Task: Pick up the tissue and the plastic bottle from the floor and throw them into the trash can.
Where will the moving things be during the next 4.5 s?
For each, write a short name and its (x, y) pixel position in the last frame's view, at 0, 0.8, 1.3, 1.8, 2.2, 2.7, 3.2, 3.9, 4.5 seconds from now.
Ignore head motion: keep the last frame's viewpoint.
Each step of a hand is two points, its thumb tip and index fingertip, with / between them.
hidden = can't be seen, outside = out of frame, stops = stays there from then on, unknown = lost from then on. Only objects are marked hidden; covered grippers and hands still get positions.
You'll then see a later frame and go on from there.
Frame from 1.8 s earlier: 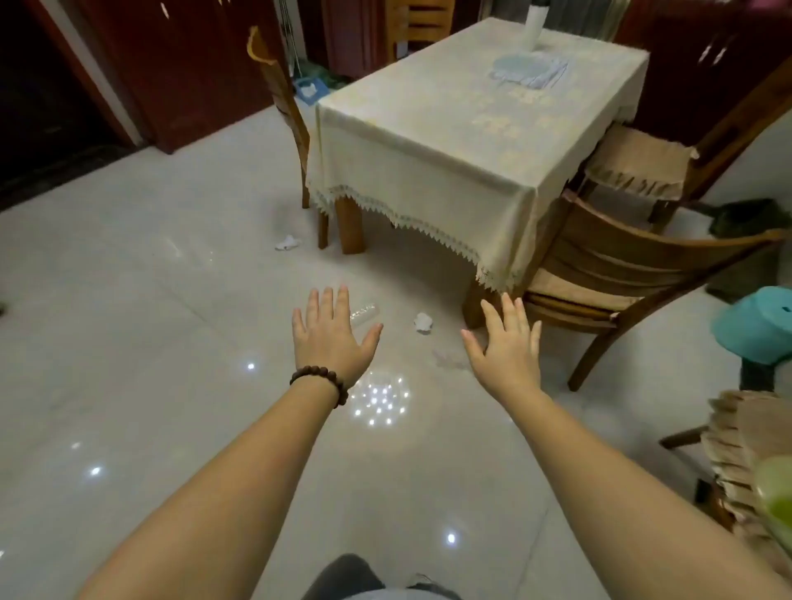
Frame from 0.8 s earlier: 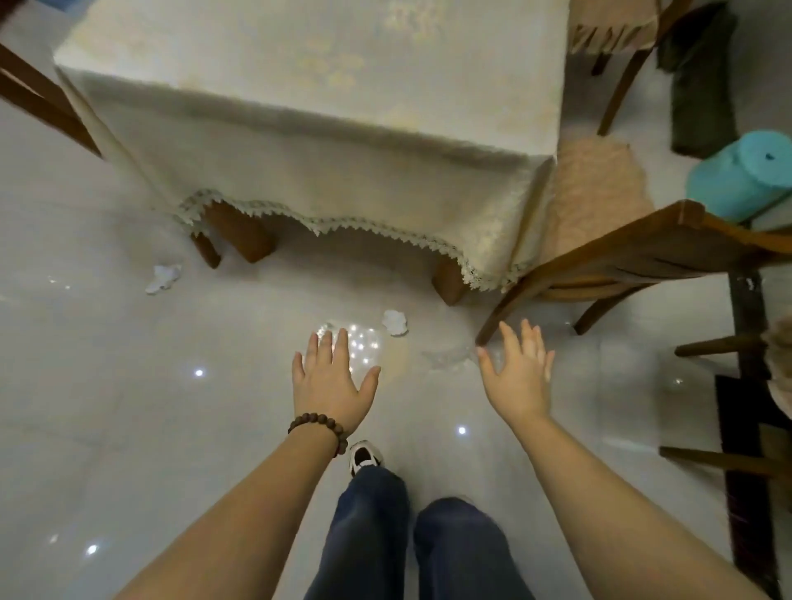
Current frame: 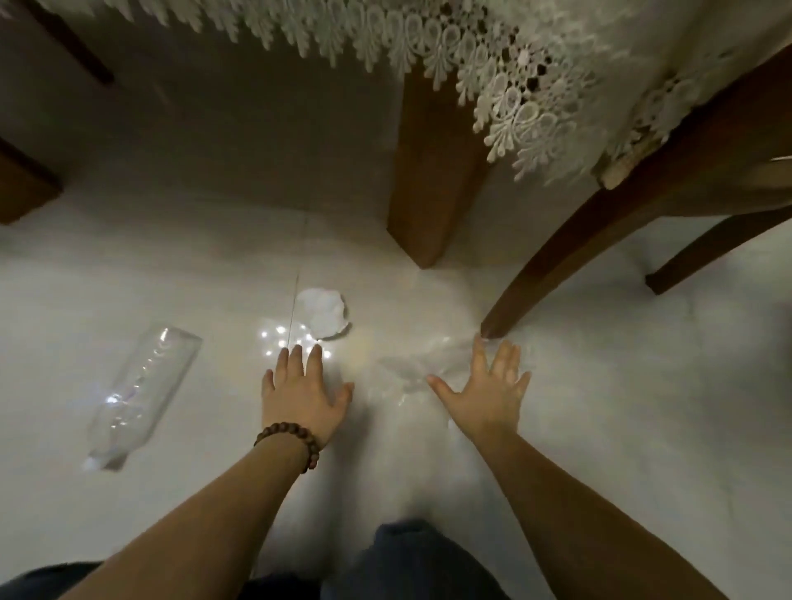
crumpled white tissue ball: (322, 313) (340, 317) (202, 278) hidden hidden hidden hidden hidden hidden
crushed clear plastic piece: (431, 366) (414, 356) (336, 298) hidden hidden hidden hidden hidden hidden
left hand: (348, 377)/(314, 340) (343, 328)/(328, 305) (185, 286)/(180, 269) unknown
right hand: (431, 371)/(481, 333) (416, 354)/(412, 329) (358, 297)/(344, 251) unknown

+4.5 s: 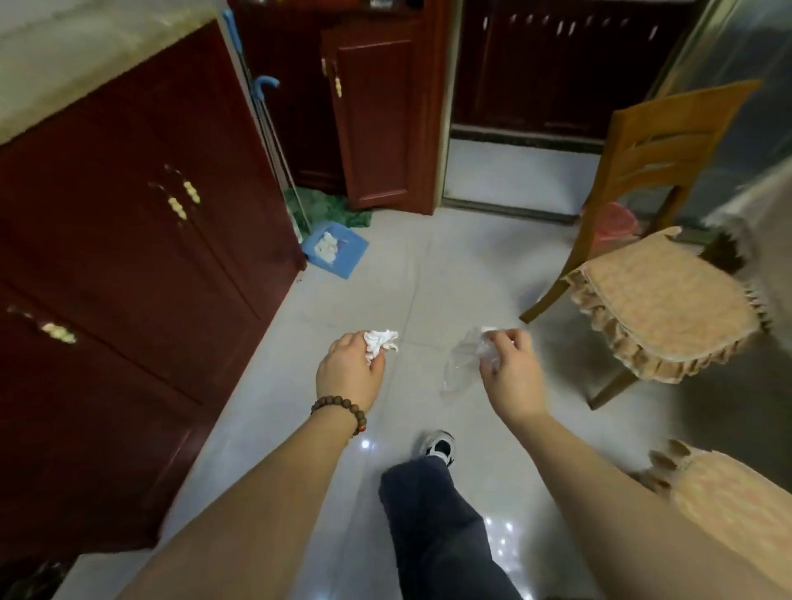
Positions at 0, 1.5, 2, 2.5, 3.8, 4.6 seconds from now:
crumpled white tissue ball: (380, 343) (546, 86) (608, 101) (629, 167) hidden hidden
crushed clear plastic piece: (470, 359) (573, 106) (626, 123) (635, 174) hidden hidden
left hand: (381, 346)/(373, 338) (545, 84)/(541, 86) (608, 98)/(604, 101) (628, 165)/(625, 166) (648, 125)/(659, 128) (559, 140)/(574, 156)
right hand: (485, 360)/(484, 339) (578, 106)/(587, 103) (633, 122)/(640, 124) (634, 173)/(641, 175) (650, 138)/(666, 146) (534, 146)/(526, 156)

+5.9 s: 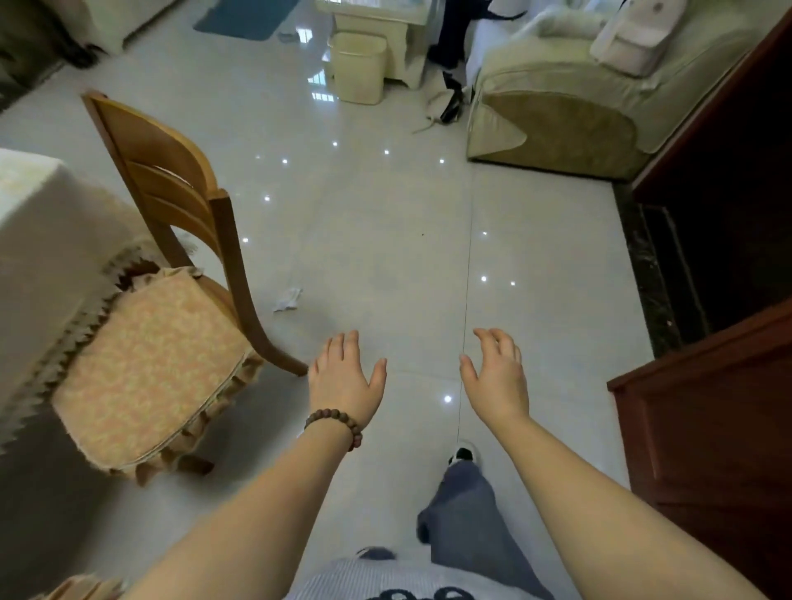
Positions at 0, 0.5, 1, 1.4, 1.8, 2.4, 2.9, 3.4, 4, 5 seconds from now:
crumpled white tissue: (288, 299) (288, 299) (288, 299) (288, 299) (288, 299) (288, 299) (288, 299) (277, 285) (190, 242) (170, 242)
clear plastic bottle: hidden (167, 246) (167, 246) (167, 246) (167, 246) (167, 246) (167, 246) (167, 246) (167, 246) (143, 228)
left hand: (381, 357)/(352, 329) (404, 176)/(376, 169) (324, 134)/(298, 139) (243, 107)/(220, 118) (217, 113)/(200, 128) (262, 194)/(259, 213) (287, 279)/(276, 297) (269, 282)/(267, 285) (186, 237)/(181, 237) (166, 235)/(161, 237)
right hand: (465, 353)/(477, 329) (464, 171)/(465, 158) (362, 109)/(357, 101) (267, 71)/(259, 66) (216, 84)/(203, 84) (237, 173)/(225, 177) (250, 250)/(240, 254) (242, 250)/(233, 254) (160, 207)/(148, 206) (154, 224)/(135, 220)

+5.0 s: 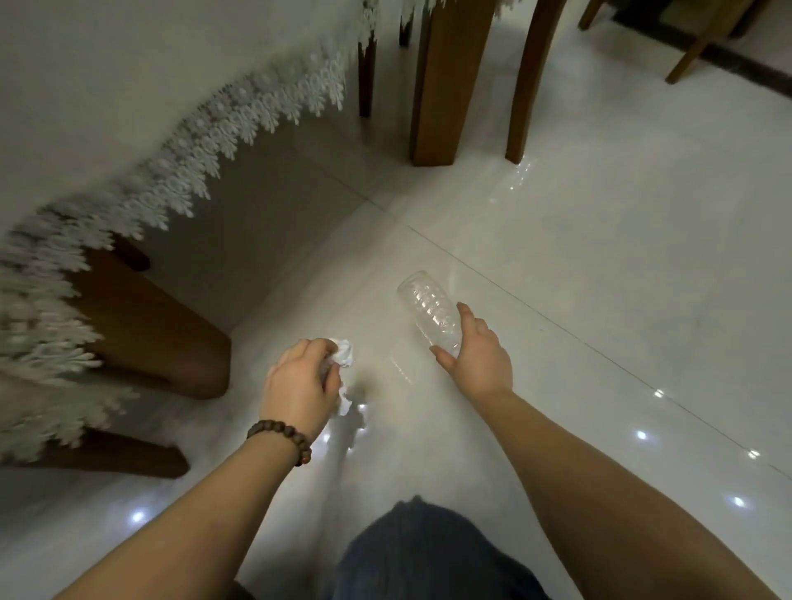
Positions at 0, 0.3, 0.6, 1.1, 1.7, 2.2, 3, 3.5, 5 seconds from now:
clear plastic bottle: (434, 315) (471, 289) hidden hidden hidden hidden hidden hidden outside
left hand: (332, 367)/(335, 353) (204, 395)/(216, 347) unknown
right hand: (435, 342)/(464, 303) (473, 360)/(539, 264) unknown

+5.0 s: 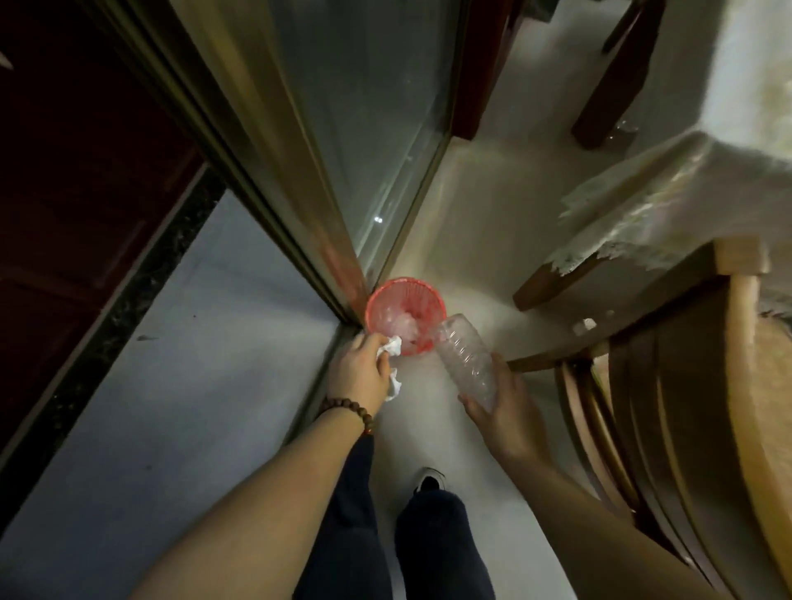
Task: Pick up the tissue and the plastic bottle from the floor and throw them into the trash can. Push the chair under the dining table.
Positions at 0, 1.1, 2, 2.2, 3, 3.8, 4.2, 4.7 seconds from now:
clear plastic bottle: (468, 360) (399, 306) hidden hidden hidden hidden hidden hidden
wooden chair with orange cushion: (674, 427) (674, 427) (674, 427) (674, 427) (656, 455) (655, 423) (652, 435) (729, 469)
left hand: (382, 353)/(387, 344) (377, 310)/(368, 295) (466, 283)/(468, 255) (517, 324)/(525, 288) outside (763, 535)/(736, 435) outside/(759, 484) outside
right hand: (459, 393)/(490, 353) (403, 310)/(433, 291) (498, 319)/(553, 305) (542, 387)/(604, 372) outside outside outside outside

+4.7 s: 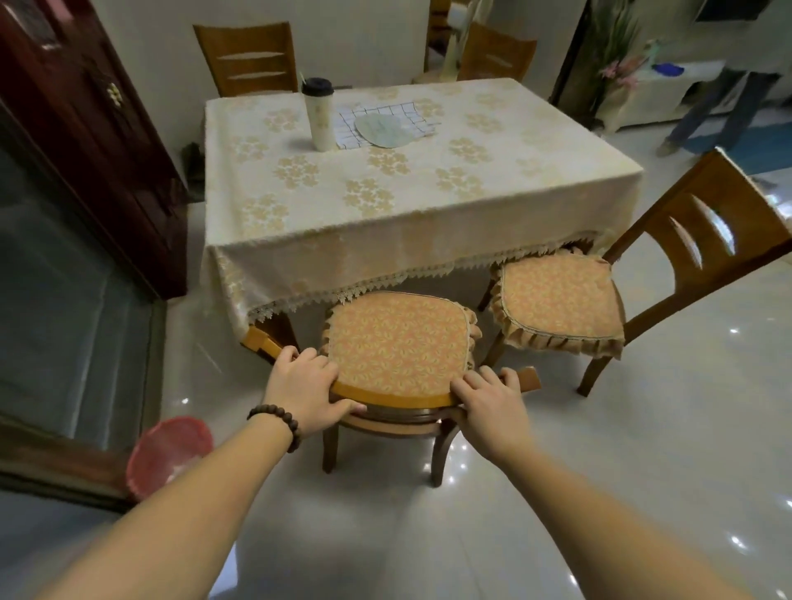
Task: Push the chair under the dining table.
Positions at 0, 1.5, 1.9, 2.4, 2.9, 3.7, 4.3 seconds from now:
wooden chair with orange cushion: (394, 384) (444, 259) (404, 244) (378, 226) (383, 228) (373, 226) (370, 231)
left hand: (367, 398)/(334, 383) (431, 256)/(393, 266) (383, 235)/(345, 242) (365, 213)/(327, 221) (372, 222)/(337, 227) (365, 218)/(333, 221) (354, 224)/(323, 225)
right hand: (452, 406)/(454, 395) (476, 242)/(479, 239) (433, 227)/(439, 226) (414, 211)/(422, 208) (421, 213)/(429, 210) (406, 215)/(416, 210) (399, 222)/(407, 214)

